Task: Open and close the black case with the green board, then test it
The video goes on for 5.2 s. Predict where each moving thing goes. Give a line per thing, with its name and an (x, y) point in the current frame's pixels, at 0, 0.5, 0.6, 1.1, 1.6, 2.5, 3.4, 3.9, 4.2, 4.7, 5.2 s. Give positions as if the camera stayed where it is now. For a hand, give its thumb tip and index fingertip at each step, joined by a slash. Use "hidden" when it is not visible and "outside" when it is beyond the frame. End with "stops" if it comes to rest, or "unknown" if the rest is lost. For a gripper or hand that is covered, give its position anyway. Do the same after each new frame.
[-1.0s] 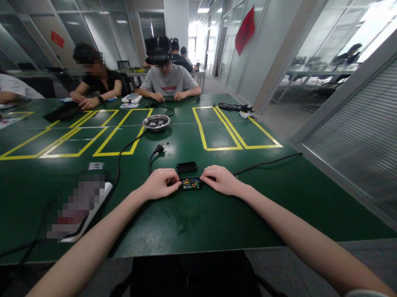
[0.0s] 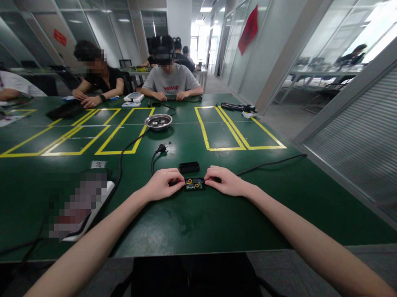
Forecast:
black case lid: (189, 167) (189, 167) (189, 167) (189, 167) (189, 167) (189, 167) (194, 172) (194, 172) (194, 174) (195, 180) (196, 180)
left hand: (184, 183)/(183, 186) (180, 185)/(183, 185) (179, 185)/(182, 185) (179, 180)/(181, 179) (180, 185)/(183, 184) (176, 175)/(179, 176) (183, 171)/(184, 171) (182, 172)/(183, 174) (182, 174)/(182, 176) (182, 183)/(181, 185) (189, 182)/(190, 180)
right hand: (204, 182)/(207, 185) (206, 181)/(205, 184) (206, 181)/(205, 184) (206, 173)/(204, 179) (207, 181)/(206, 181) (208, 174)/(203, 176) (203, 172)/(204, 172) (203, 172)/(205, 172) (203, 173)/(206, 174) (203, 186)/(209, 184) (203, 186)/(199, 179)

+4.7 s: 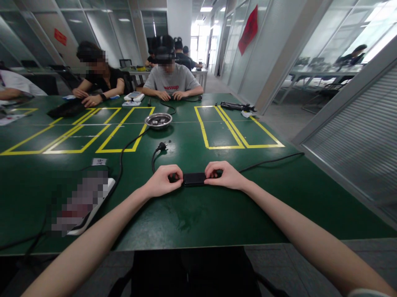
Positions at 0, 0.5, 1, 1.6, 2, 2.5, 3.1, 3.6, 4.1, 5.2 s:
black case lid: (194, 177) (196, 177) (196, 177) (193, 175) (195, 172) (199, 174) (201, 177) (200, 179) (205, 164) (258, 143)
black case base: (194, 183) (196, 183) (196, 182) (193, 179) (196, 180) (199, 181) (200, 182) (200, 185) (205, 169) (257, 146)
left hand: (182, 180)/(181, 183) (189, 180)/(190, 178) (194, 183)/(191, 177) (194, 179)/(189, 177) (194, 184)/(197, 165) (193, 183)/(197, 168) (196, 184)/(198, 176) (197, 184)/(198, 177) (189, 175)/(199, 160) (185, 178)/(191, 174)
right hand: (203, 183)/(208, 182) (203, 183)/(198, 176) (196, 182)/(193, 178) (196, 180)/(192, 173) (197, 172)/(195, 170) (200, 167)/(198, 173) (198, 186)/(197, 177) (201, 188)/(202, 181) (210, 166)/(216, 166) (253, 144)/(257, 143)

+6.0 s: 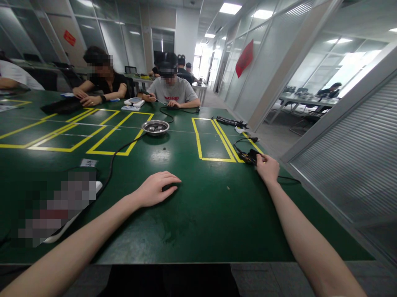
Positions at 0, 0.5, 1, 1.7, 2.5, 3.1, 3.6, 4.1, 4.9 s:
green circuit board with power cord: (247, 158) (247, 158) (249, 156) (248, 156) (249, 157) (190, 190) (186, 196) (187, 191) (187, 187)
black case lid: (253, 154) (260, 160) hidden hidden hidden (189, 179) (186, 175) stops
black case base: (247, 162) (247, 162) (248, 160) (247, 160) (248, 160) (188, 196) (179, 197) (186, 204) (186, 204)
left hand: (176, 187)/(182, 184) (176, 187)/(181, 185) (176, 187)/(182, 186) (176, 188)/(181, 187) (177, 188)/(181, 188) (182, 199)/(186, 186) (182, 200)/(184, 190) (186, 206)/(191, 183) (179, 197)/(190, 181)
right hand: (256, 156)/(257, 156) (259, 157)/(258, 159) (244, 157)/(249, 159) (244, 158)/(246, 158) (245, 159)/(247, 155) (192, 197)/(186, 187) (189, 201)/(182, 191) (190, 194)/(185, 188) (189, 190)/(185, 184)

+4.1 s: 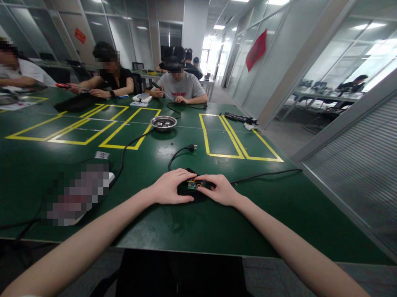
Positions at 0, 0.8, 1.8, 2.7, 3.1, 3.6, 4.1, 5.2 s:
green circuit board with power cord: (194, 185) (194, 181) (194, 176) (195, 185) (194, 181) stops
black case lid: (190, 172) (190, 172) (190, 172) (190, 172) (190, 172) (190, 172) (190, 172) (199, 171)
black case base: (191, 194) (191, 194) (191, 194) (196, 189) (195, 186) stops
left hand: (193, 199)/(199, 177) (186, 191)/(197, 176) (182, 177)/(182, 176) (183, 186)/(186, 185) (182, 181)/(185, 181) (183, 182)/(184, 186) (179, 168)/(182, 168) (183, 170)/(184, 169)
right hand: (197, 188)/(193, 182) (196, 185)/(193, 178) (205, 173)/(202, 173) (208, 182)/(204, 184) (207, 181)/(202, 182) (205, 184)/(206, 187) (205, 170)/(203, 172) (204, 169)/(204, 171)

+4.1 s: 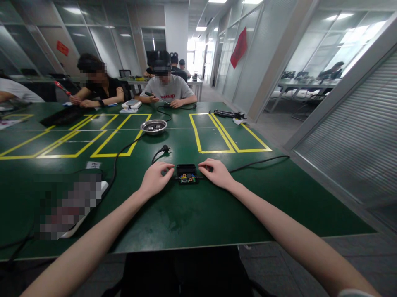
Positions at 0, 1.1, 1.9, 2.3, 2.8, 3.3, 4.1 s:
black case lid: (187, 168) (188, 169) (188, 171) (188, 174) (187, 177) (189, 176) (190, 177)
left hand: (173, 170)/(176, 169) (177, 171)/(178, 170) (176, 171)/(177, 171) (175, 173)/(177, 175) (176, 178)/(176, 180) (186, 179)/(180, 177) (187, 183)/(184, 178)
right hand: (199, 169)/(197, 170) (197, 167)/(198, 169) (198, 166)/(199, 171) (198, 167)/(199, 174) (195, 177)/(196, 176) (191, 182)/(192, 179) (192, 184)/(192, 178)

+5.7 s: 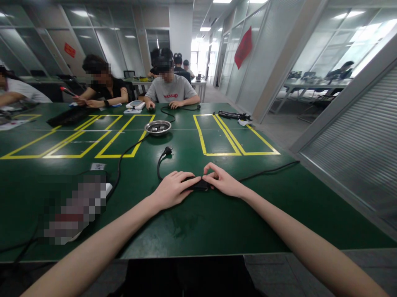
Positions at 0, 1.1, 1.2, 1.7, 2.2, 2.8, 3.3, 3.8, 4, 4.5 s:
green circuit board with power cord: (193, 183) (193, 183) (193, 183) (193, 183) (193, 183) (193, 183) (193, 183) (193, 183) (193, 183) (253, 149)
black case lid: (198, 182) (198, 184) (201, 186) (204, 166) (258, 138) (255, 147) (254, 148) (258, 146) (261, 146) (265, 146)
black case base: (199, 188) (198, 189) (201, 191) (203, 171) (258, 144) (254, 151) (253, 151) (254, 155) (254, 155) (257, 153)
left hand: (191, 189)/(201, 178) (193, 190)/(192, 183) (193, 191)/(193, 185) (191, 183)/(198, 171) (191, 190)/(195, 186) (189, 190)/(194, 186) (189, 190)/(194, 186) (189, 190)/(194, 186) stops
right hand: (201, 177)/(205, 176) (198, 191)/(198, 184) (198, 193)/(198, 185) (207, 168)/(210, 169) (254, 139)/(260, 143) (248, 149)/(254, 147) (249, 151)/(254, 146) (261, 146)/(260, 145) (257, 147)/(260, 144) (251, 148)/(260, 141)

